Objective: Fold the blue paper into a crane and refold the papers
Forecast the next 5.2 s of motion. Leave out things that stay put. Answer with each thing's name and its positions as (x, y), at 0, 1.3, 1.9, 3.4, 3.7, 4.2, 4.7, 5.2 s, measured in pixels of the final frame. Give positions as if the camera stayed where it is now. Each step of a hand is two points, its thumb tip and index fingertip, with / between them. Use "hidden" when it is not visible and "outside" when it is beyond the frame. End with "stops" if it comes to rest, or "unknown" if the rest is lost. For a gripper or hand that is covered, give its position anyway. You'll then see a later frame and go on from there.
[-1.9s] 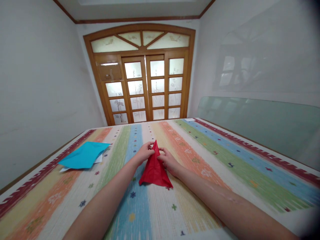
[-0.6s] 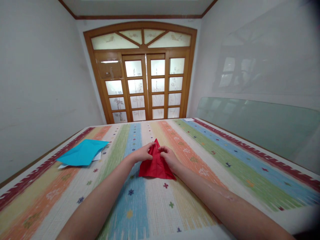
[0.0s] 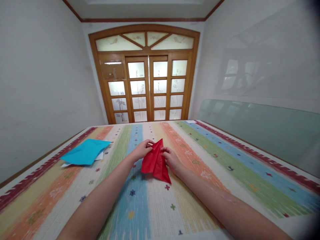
left hand: (153, 150)/(155, 145) (142, 142)/(142, 140) (141, 148)/(141, 144) (142, 146)/(144, 141) (143, 146)/(145, 141) (144, 147)/(145, 141) (140, 145)/(141, 144) (141, 147)/(145, 145)
right hand: (162, 156)/(160, 152) (161, 158)/(158, 153) (157, 170)/(151, 162) (163, 155)/(166, 154) (163, 156)/(165, 155) (165, 154)/(165, 155) (170, 146)/(171, 148) (170, 147)/(172, 145)

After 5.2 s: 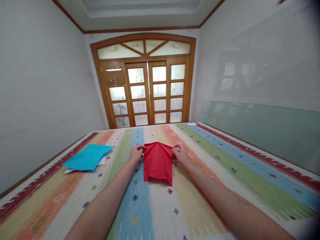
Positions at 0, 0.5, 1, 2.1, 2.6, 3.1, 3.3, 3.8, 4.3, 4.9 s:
red paper sheet: (158, 161) (158, 160) (159, 163) (157, 167) (156, 164) (156, 166) (157, 168) stops
right hand: (171, 150)/(174, 148) (171, 152)/(167, 151) (169, 154)/(167, 152) (169, 154)/(168, 150) (170, 153)/(168, 148) (169, 158)/(165, 151) (169, 157)/(165, 151) (169, 156)/(166, 151) (169, 157)/(167, 152) (169, 155)/(168, 154)

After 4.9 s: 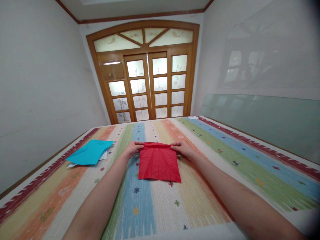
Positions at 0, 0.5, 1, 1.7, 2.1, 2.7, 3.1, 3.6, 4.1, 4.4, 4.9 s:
red paper sheet: (159, 162) (159, 162) (159, 154) (113, 125) (107, 133) (97, 146) stops
right hand: (170, 148)/(169, 147) (170, 148)/(169, 147) (173, 143)/(173, 139) (172, 144)/(174, 137) (172, 145)/(173, 138) (170, 148)/(168, 143) (167, 153)/(165, 148) (173, 148)/(174, 143) (183, 143)/(183, 142) stops

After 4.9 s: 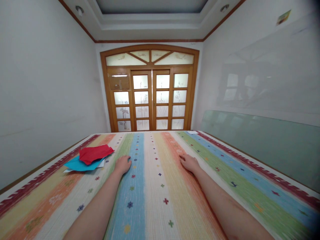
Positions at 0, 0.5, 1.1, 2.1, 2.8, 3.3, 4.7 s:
red paper sheet: (95, 153) (95, 153) (95, 153) (95, 153) (95, 153) (95, 153) (127, 147)
left hand: (131, 160)/(131, 157) (131, 161)/(131, 157) (131, 160)/(131, 158) (123, 155)/(123, 152) (109, 152)/(104, 150) (108, 155)/(105, 153) (133, 154)/(134, 146)

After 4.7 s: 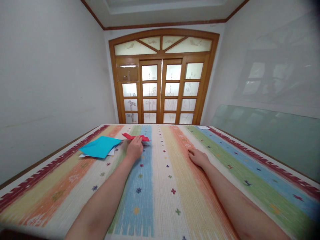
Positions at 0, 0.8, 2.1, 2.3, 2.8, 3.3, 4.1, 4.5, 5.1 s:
red paper sheet: (137, 138) (161, 164) (164, 180) (164, 185) (164, 187) stops
left hand: (141, 145)/(143, 138) (146, 148)/(145, 153) (153, 164)/(155, 162) (154, 163)/(158, 158) (165, 186)/(169, 174) (165, 187)/(169, 176) (157, 175)/(165, 172) stops
right hand: (190, 153)/(188, 150) (190, 153)/(188, 150) (184, 155)/(180, 159) (182, 156)/(177, 164) (174, 169)/(173, 168) (174, 173)/(168, 167) (171, 177)/(163, 176) (170, 181)/(165, 178) (172, 178)/(167, 178)

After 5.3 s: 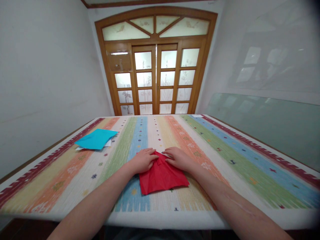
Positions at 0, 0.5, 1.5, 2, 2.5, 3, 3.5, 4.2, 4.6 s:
red paper sheet: (161, 173) (164, 174) (170, 175) (169, 174) (161, 155) (162, 154) (163, 152) (163, 154) (162, 155)
left hand: (154, 162)/(160, 159) (156, 162)/(160, 160) (156, 158)/(160, 154) (155, 159)/(160, 154) (148, 152)/(152, 153) (148, 154)/(151, 153) (152, 157)/(154, 157) (153, 161)/(156, 161) (153, 161)/(155, 161)
right hand: (168, 160)/(163, 157) (171, 159)/(169, 160) (169, 152)/(166, 152) (174, 147)/(171, 148) (165, 160)/(160, 156) (169, 175)/(160, 166) (169, 162)/(163, 165) (164, 164)/(161, 163) (164, 158)/(165, 164)

